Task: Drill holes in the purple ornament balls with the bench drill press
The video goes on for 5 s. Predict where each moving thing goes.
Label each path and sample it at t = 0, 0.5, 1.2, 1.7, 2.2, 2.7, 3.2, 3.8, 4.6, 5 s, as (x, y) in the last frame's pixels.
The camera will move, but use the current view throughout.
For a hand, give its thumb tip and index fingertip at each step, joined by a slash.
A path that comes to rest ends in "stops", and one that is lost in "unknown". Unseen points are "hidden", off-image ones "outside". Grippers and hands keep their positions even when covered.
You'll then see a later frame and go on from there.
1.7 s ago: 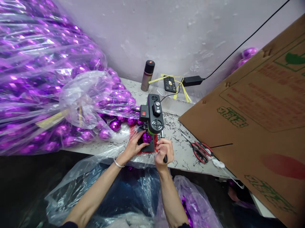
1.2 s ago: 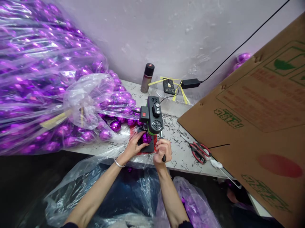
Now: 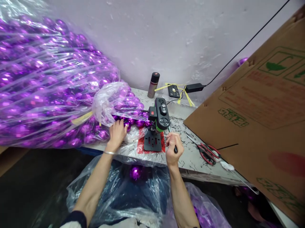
shiny purple ornament ball: (135, 128) (140, 130) (154, 138) (154, 136) (154, 137) (154, 137) (149, 147) hidden hidden hidden
shiny purple ornament ball: (131, 121) (131, 121) (131, 121) (131, 121) (131, 121) (131, 121) (131, 121) (132, 121) (152, 135) (154, 137)
black drill press lever handle: (175, 148) (180, 142) (179, 144) (176, 148) (171, 152) (170, 152) (178, 146) (175, 148) (180, 142) (179, 145)
left hand: (129, 125)/(126, 122) (141, 130)/(140, 123) (157, 142)/(153, 132) (156, 142)/(152, 132) (156, 142)/(152, 132) (156, 141)/(152, 132) (153, 154)/(148, 140) (136, 120)/(132, 118) (154, 139)/(150, 130) (155, 141)/(152, 132)
right hand: (173, 137)/(166, 145) (176, 130)/(170, 141) (175, 132)/(170, 141) (173, 137)/(167, 144) (170, 143)/(163, 146) (168, 144)/(162, 147) (175, 133)/(168, 142) (172, 137)/(166, 144) (176, 128)/(171, 140) (176, 132)/(169, 142)

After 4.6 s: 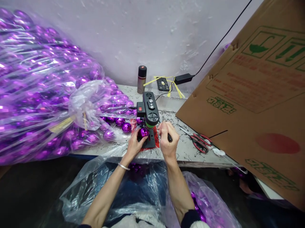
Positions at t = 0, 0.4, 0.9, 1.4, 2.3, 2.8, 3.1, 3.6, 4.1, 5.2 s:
shiny purple ornament ball: (143, 132) (145, 134) (146, 132) (146, 134) (146, 133) (139, 148) (134, 177) hidden hidden hidden
shiny purple ornament ball: (127, 127) (127, 127) (127, 127) (127, 127) (127, 127) (127, 127) (123, 127) (135, 132) (144, 131) (145, 133)
black drill press lever handle: (169, 137) (169, 140) (168, 142) (167, 144) (162, 148) (168, 143) (166, 145) (170, 138) (169, 141) (163, 148)
left hand: (146, 136)/(142, 128) (148, 138)/(144, 129) (149, 138)/(145, 128) (149, 139)/(144, 129) (148, 139)/(145, 129) (143, 155)/(137, 140) (130, 125)/(123, 125) (137, 134)/(136, 128) (148, 138)/(144, 129) (150, 138)/(145, 129)
right hand: (164, 124)/(160, 136) (164, 128)/(159, 138) (164, 130)/(159, 139) (163, 133)/(156, 141) (160, 141)/(154, 144) (164, 131)/(158, 141) (162, 133)/(157, 142) (164, 125)/(160, 138) (164, 129)/(159, 139) (160, 140)/(155, 143)

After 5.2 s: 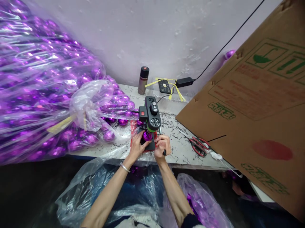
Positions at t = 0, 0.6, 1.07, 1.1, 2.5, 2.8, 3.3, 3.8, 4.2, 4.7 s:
shiny purple ornament ball: (147, 136) (146, 140) (139, 192) (139, 192) hidden hidden hidden hidden hidden hidden
shiny purple ornament ball: (122, 122) (122, 122) hidden hidden (149, 136) (149, 135) (148, 135) (148, 136) (148, 137) (138, 171)
black drill press lever handle: (164, 151) (170, 142) (165, 149) (165, 149) (169, 146) (169, 148) (164, 153) (164, 152) (167, 148) (168, 147)
left hand: (150, 140)/(145, 131) (147, 143)/(143, 133) (124, 122)/(119, 120) (124, 120)/(119, 120) (150, 140)/(146, 130) (149, 140)/(146, 131) (149, 140)/(146, 131) (149, 140)/(146, 130) (149, 140)/(146, 130) (137, 125)/(136, 122)
right hand: (162, 143)/(156, 146) (167, 131)/(162, 142) (163, 138)/(157, 146) (163, 138)/(157, 146) (165, 134)/(160, 142) (165, 137)/(159, 143) (161, 143)/(155, 146) (162, 143)/(156, 146) (164, 138)/(158, 144) (165, 136)/(159, 145)

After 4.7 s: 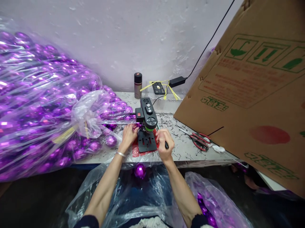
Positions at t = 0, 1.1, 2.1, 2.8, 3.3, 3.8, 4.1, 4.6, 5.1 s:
shiny purple ornament ball: (135, 127) (139, 139) (152, 161) (201, 200) hidden hidden hidden hidden hidden
shiny purple ornament ball: hidden hidden hidden hidden (117, 130) (145, 155) (140, 144) (145, 137) (145, 139)
black drill press lever handle: (166, 144) (168, 138) stops
left hand: (137, 128)/(135, 125) (140, 139)/(136, 132) (147, 153)/(153, 161) (117, 125)/(114, 123) (121, 129)/(118, 123) (139, 157)/(140, 148) (140, 143)/(138, 139) (147, 140)/(141, 133) (149, 143)/(143, 134)
right hand: (162, 134)/(157, 144) (162, 126)/(159, 138) (144, 165)/(151, 149) (201, 191)/(210, 187) (174, 153)/(178, 145) (144, 155)/(144, 145) (153, 150)/(149, 144) (155, 166)/(151, 162) (163, 160)/(159, 155)

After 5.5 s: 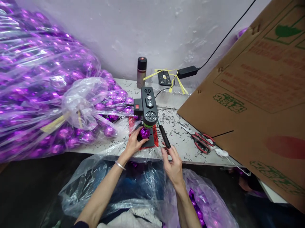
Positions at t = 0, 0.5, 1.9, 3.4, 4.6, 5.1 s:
shiny purple ornament ball: (113, 117) (113, 117) hidden (135, 133) (138, 130) (142, 132)
black drill press lever handle: (165, 139) (167, 143) (160, 149) (167, 140) (166, 144) (166, 144)
left hand: (149, 138)/(143, 126) (149, 139)/(145, 127) (150, 140)/(146, 127) (138, 138)/(134, 129) (140, 132)/(138, 125) (145, 135)/(141, 126)
right hand: (163, 150)/(160, 143) (159, 134)/(153, 132) (159, 141)/(154, 144) (162, 124)/(158, 137) (161, 129)/(156, 139) (161, 130)/(156, 139)

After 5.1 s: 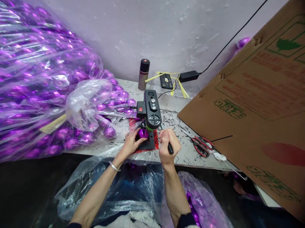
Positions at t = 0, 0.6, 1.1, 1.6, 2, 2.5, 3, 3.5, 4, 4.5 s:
shiny purple ornament ball: (142, 134) (146, 134) (146, 135) (147, 135) (147, 134) (139, 157) hidden hidden hidden hidden
shiny purple ornament ball: hidden hidden hidden hidden hidden hidden hidden (133, 139) (144, 131) (141, 134)
black drill press lever handle: (170, 148) (170, 149) (164, 153) (163, 153) (159, 154) (167, 150) stops
left hand: (145, 137)/(141, 128) (149, 139)/(144, 129) (148, 139)/(144, 129) (149, 140)/(145, 129) (149, 138)/(145, 129) (138, 150)/(135, 138) (141, 119)/(139, 114) (130, 138)/(132, 131) (139, 136)/(139, 128) (145, 138)/(140, 127)
right hand: (164, 134)/(159, 143) (164, 134)/(159, 143) (162, 143)/(155, 148) (162, 144)/(155, 148) (159, 144)/(154, 148) (164, 136)/(157, 145) (163, 138)/(157, 145) (164, 133)/(160, 144) stops

